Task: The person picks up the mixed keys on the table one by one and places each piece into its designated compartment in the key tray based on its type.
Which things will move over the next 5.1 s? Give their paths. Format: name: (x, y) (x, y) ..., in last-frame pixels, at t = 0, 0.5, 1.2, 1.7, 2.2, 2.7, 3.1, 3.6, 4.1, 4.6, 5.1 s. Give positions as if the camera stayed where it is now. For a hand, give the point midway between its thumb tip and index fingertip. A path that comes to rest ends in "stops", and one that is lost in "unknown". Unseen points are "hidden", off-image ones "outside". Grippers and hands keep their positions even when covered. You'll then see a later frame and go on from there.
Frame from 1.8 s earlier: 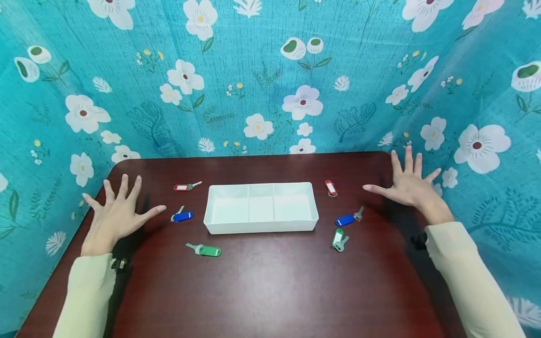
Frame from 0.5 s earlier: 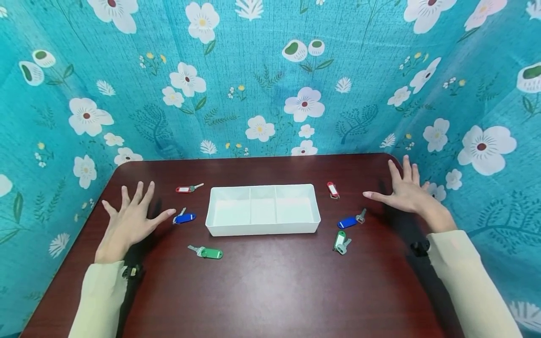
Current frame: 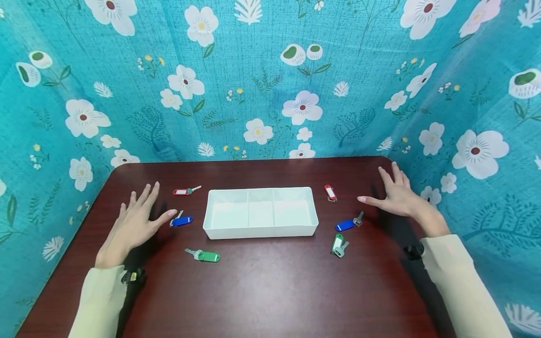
left hand: (169, 197) (171, 197) (182, 197) (193, 198) (197, 202) (206, 201) (210, 204) (220, 210) (225, 212) stops
right hand: (377, 182) (372, 183) (361, 187) (356, 188) (353, 190) (349, 192) (347, 193) (343, 194) (341, 195) (341, 196) (338, 199)

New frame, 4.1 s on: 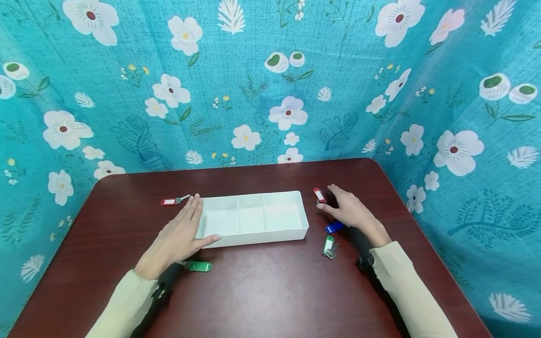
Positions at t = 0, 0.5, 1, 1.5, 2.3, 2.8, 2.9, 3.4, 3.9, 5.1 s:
right hand: (329, 196) (329, 197) (326, 201) (327, 201) (328, 202) (327, 201) (326, 202) (325, 207) stops

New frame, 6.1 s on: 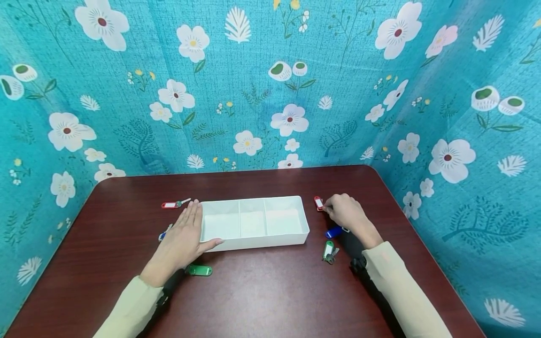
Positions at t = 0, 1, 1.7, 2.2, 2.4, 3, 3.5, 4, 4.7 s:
right hand: (328, 210) (327, 208) (327, 206) (328, 206) (327, 206) (325, 204) (325, 203) (324, 203) (325, 197)

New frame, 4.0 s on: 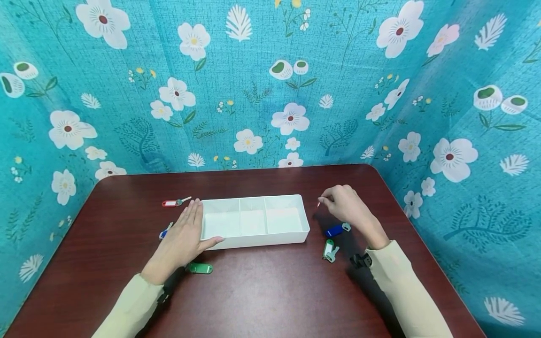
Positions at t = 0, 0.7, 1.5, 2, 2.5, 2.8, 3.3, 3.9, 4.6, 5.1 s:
key with red tag: (319, 204) (319, 200) (316, 194) (310, 195) (303, 195) (299, 196) (295, 195) (289, 197) (284, 196) (281, 197)
right hand: (325, 202) (326, 196) (324, 190) (317, 188) (310, 190) (306, 190) (301, 189) (295, 189) (289, 191) (287, 191)

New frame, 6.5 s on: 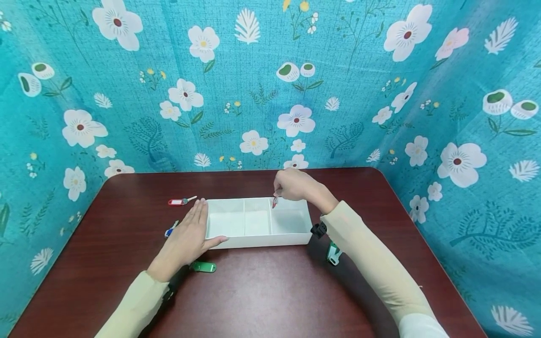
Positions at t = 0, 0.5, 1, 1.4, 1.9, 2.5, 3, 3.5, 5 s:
key with red tag: (275, 202) (278, 204) (280, 211) stops
right hand: (283, 198) (284, 199) (288, 206) (286, 208) (284, 209) (282, 211) (283, 211) (288, 212) (297, 209)

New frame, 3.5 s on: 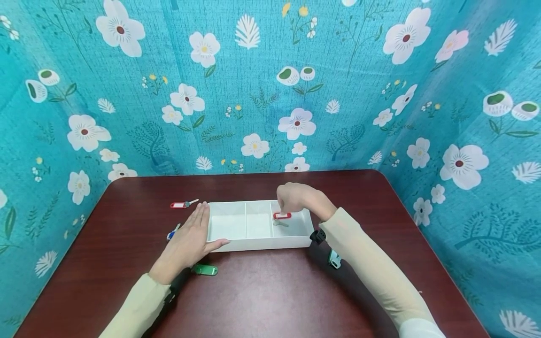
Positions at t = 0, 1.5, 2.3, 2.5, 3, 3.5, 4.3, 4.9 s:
right hand: (289, 215) (298, 211) (306, 213) (309, 213) (318, 214) (320, 214) (327, 218) (339, 222)

